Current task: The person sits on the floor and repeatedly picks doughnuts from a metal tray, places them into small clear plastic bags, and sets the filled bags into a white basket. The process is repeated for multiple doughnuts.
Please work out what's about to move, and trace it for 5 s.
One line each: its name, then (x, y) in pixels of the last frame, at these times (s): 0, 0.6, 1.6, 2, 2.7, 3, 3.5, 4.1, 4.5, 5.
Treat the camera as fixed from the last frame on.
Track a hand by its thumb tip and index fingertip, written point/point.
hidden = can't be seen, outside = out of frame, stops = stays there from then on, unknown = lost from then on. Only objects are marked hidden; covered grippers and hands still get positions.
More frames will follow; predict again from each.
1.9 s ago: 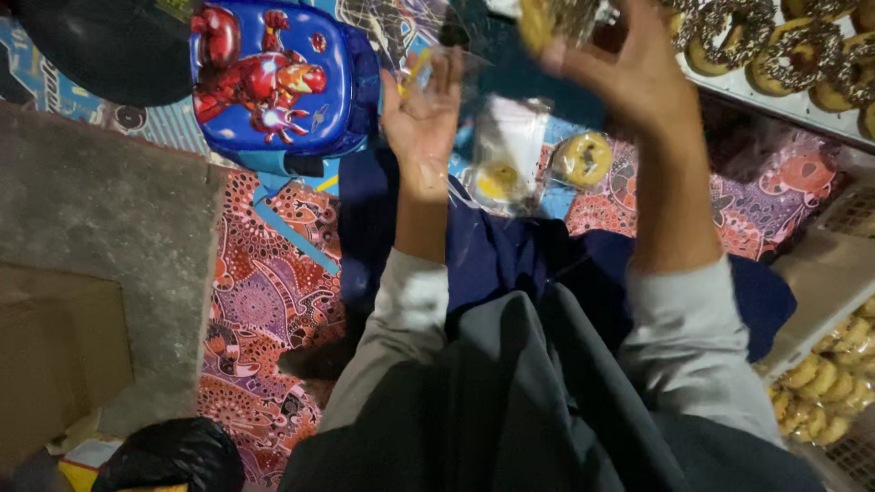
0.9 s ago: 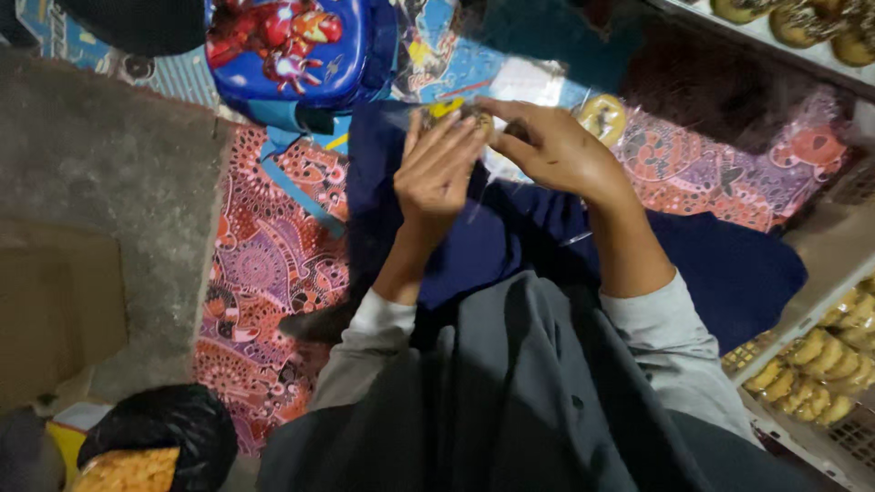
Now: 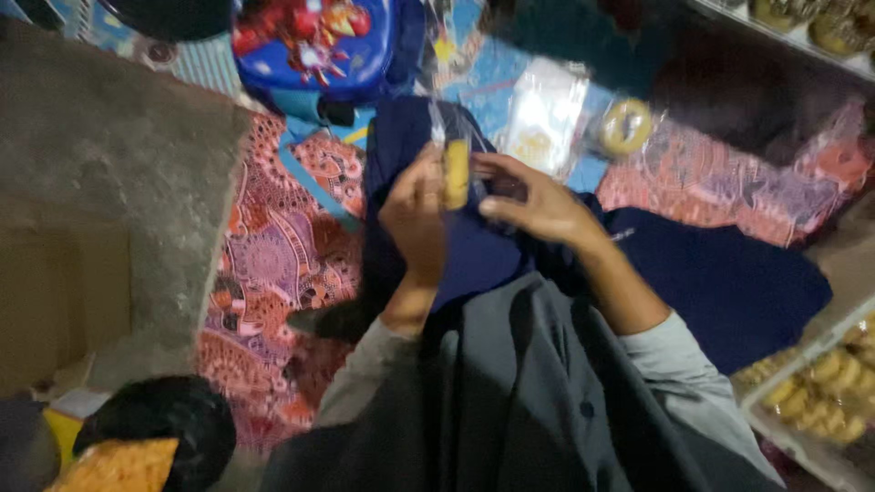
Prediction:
bagged doughnut: (625, 127) (625, 127) (610, 131) (847, 189) hidden hidden hidden hidden hidden hidden
chocolate sprinkle doughnut: (457, 174) (433, 163) (607, 120) (849, 183) hidden hidden hidden hidden hidden hidden
clear plastic bag with yellow logo: (454, 161) (436, 162) (607, 120) (849, 183) hidden hidden hidden hidden hidden hidden
chocolate sprinkle doughnut: hidden hidden outside outside outside outside outside outside outside (587, 5)
clear plastic bag with yellow logo: hidden hidden hidden hidden hidden (532, 106) (557, 99) (516, 24) (514, 23) outside
left hand: (421, 154)/(425, 139) (393, 176)/(405, 181) (601, 120)/(587, 115) (563, 111)/(558, 82) (511, 102)/(513, 89) (537, 104)/(540, 105) (553, 50)/(539, 3) outside outside (594, 51)/(565, 5)
right hand: (484, 158)/(480, 133) (471, 154)/(472, 160) (622, 118)/(622, 116) (856, 192)/(850, 172) outside (698, 177)/(713, 157) (602, 94)/(617, 61) outside (701, 33)/outside (577, 49)/outside

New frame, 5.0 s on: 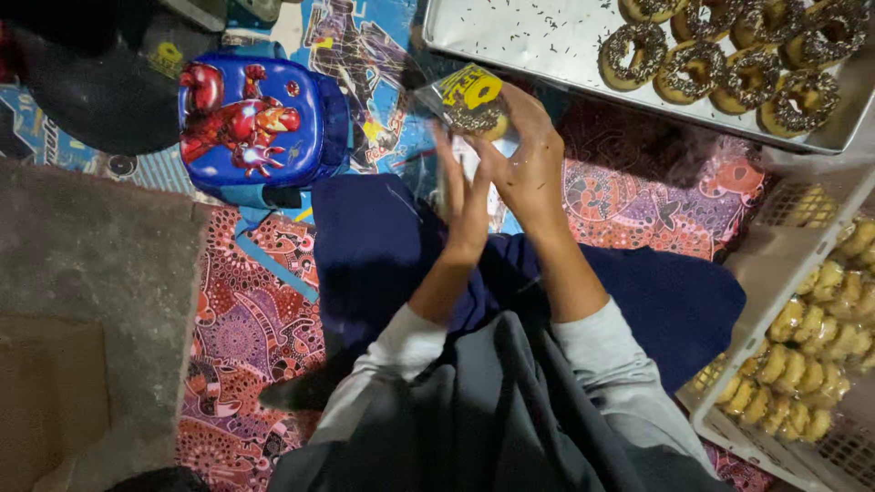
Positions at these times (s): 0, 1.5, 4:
chocolate sprinkle doughnut: (474, 108) (400, 259) (552, 169)
clear plastic bag with yellow logo: (462, 96) (397, 243) (552, 169)
chocolate sprinkle doughnut: (648, 5) hidden outside
left hand: (484, 148)/(459, 107) (348, 244)/(376, 236) (374, 93)/(409, 89)
right hand: (473, 145)/(501, 93) (407, 227)/(394, 228) outside

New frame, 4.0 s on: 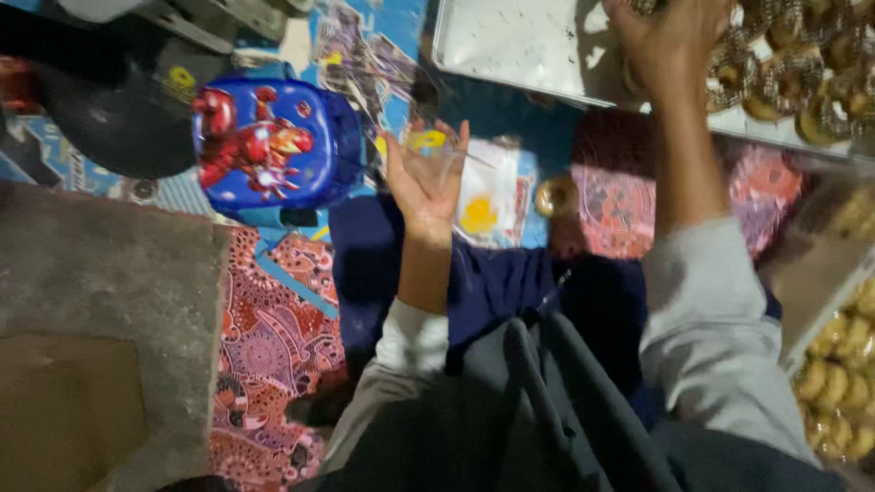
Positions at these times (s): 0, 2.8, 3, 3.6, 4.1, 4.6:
chocolate sprinkle doughnut: (643, 11) (400, 282) (412, 256) (558, 191) (566, 207) (566, 207)
clear plastic bag with yellow logo: (432, 150) (400, 282) (414, 252) (559, 192) (564, 206) (564, 206)
clear plastic bag with yellow logo: hidden hidden hidden (484, 192) (482, 208) (443, 153)
left hand: (379, 132)/(414, 126) (357, 280)/(360, 278) (394, 282)/(394, 285) (478, 187)/(480, 181) (450, 174)/(445, 159) (451, 140)/(439, 129)
right hand: (586, 30)/outside (415, 274)/(416, 264) (449, 261)/(448, 259) (564, 175)/(597, 154) (494, 213)/(496, 186) (537, 175)/(543, 174)

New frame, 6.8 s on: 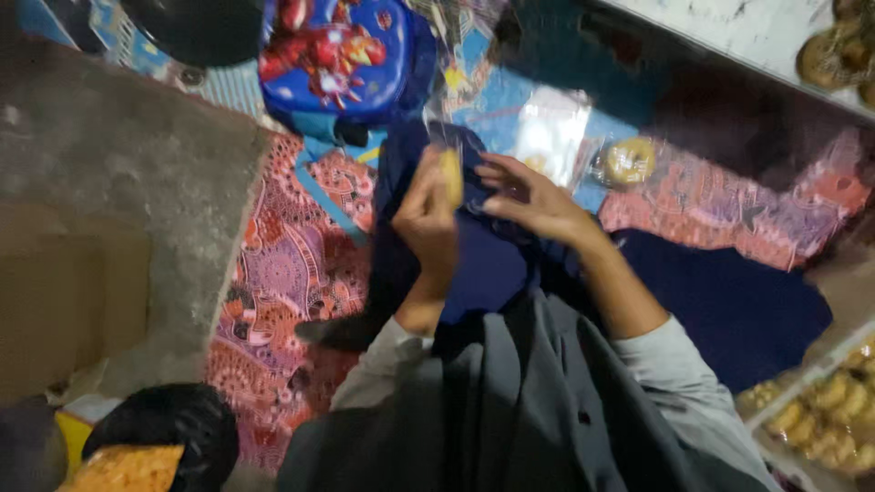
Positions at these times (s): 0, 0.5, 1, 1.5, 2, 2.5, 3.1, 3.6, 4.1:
chocolate sprinkle doughnut: hidden hidden hidden (613, 161) (662, 200) hidden hidden hidden hidden
clear plastic bag with yellow logo: hidden hidden hidden (613, 161) (662, 200) hidden hidden hidden hidden
chocolate sprinkle doughnut: (628, 161) (628, 161) (628, 161) (638, 153) (717, 194) hidden hidden hidden hidden
clear plastic bag with yellow logo: (625, 161) (625, 161) (625, 161) (636, 153) (712, 195) hidden hidden hidden hidden
chocolate sprinkle doughnut: (450, 179) (480, 192) (520, 183) (648, 146) (736, 190) hidden hidden hidden hidden
clear plastic bag with yellow logo: (448, 167) (465, 183) (498, 180) (622, 150) (675, 194) hidden hidden hidden hidden
clear plastic bag with yellow logo: hidden hidden hidden hidden hidden (531, 131) (706, 134) (770, 46) (611, 9)
left hand: (441, 165)/(439, 144) (435, 168)/(450, 169) (472, 190)/(468, 204) (606, 139)/(594, 144) (641, 167)/(649, 169) (530, 133)/(530, 129) (737, 122)/(753, 69) (748, 82)/(750, 28) outside
right hand: (487, 203)/(482, 159) (495, 163)/(483, 158) (528, 198)/(525, 205) (642, 151)/(648, 151) (701, 199)/(692, 189) (844, 249)/(860, 255) (750, 130)/(751, 115) (745, 118)/(780, 79) unknown

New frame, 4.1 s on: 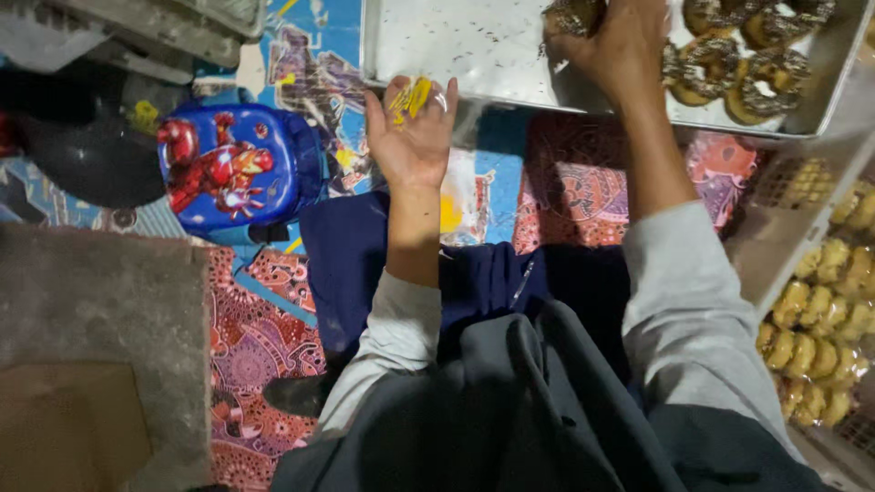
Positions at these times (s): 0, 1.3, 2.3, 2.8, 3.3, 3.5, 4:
chocolate sprinkle doughnut: hidden (425, 167) (369, 304) (378, 284) (399, 302) (403, 298) (394, 241)
clear plastic bag with yellow logo: (414, 101) (388, 167) (364, 289) (377, 276) (393, 292) (394, 286) (394, 240)
left hand: (366, 97)/(399, 88) (416, 201)/(371, 168) (341, 261)/(352, 252) (355, 274)/(357, 262) (339, 269)/(353, 254) (366, 277)/(370, 266) (369, 260)/(375, 261)

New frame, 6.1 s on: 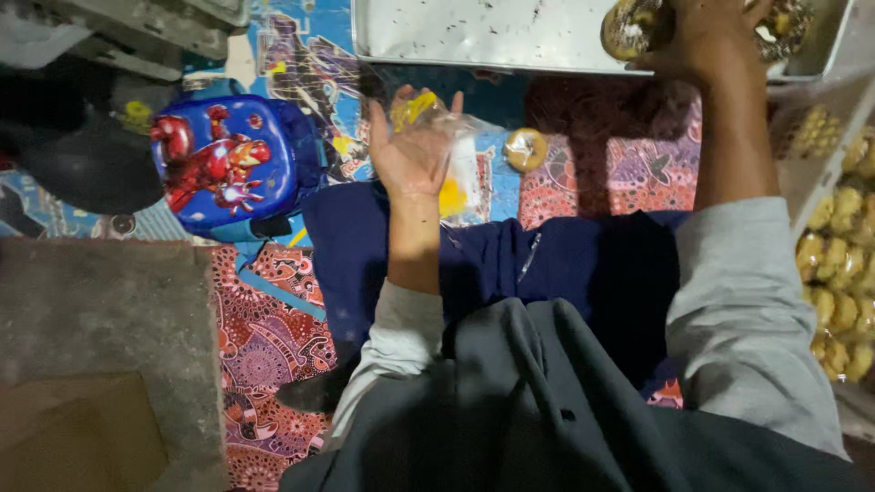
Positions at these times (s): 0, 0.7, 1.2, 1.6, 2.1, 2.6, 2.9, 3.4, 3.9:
chocolate sprinkle doughnut: (525, 149) (525, 149) (525, 149) (525, 149) (525, 149) (525, 149) (525, 149) (525, 149) (533, 169)
clear plastic bag with yellow logo: (525, 149) (525, 149) (525, 149) (525, 149) (525, 149) (525, 149) (525, 149) (525, 149) (533, 169)
chocolate sprinkle doughnut: hidden (413, 126) (350, 254) (374, 280) (367, 271) (386, 268) (394, 275) (408, 252) (534, 158)
clear plastic bag with yellow logo: (427, 120) (394, 120) (364, 235) (384, 262) (382, 257) (390, 253) (399, 253) (415, 245) (535, 159)
left hand: (373, 107)/(404, 97) (386, 171)/(355, 125) (374, 245)/(361, 228) (354, 237)/(360, 233) (364, 240)/(362, 226) (353, 264)/(336, 252) (364, 260)/(376, 246) (403, 270)/(401, 278) (536, 153)/(520, 155)

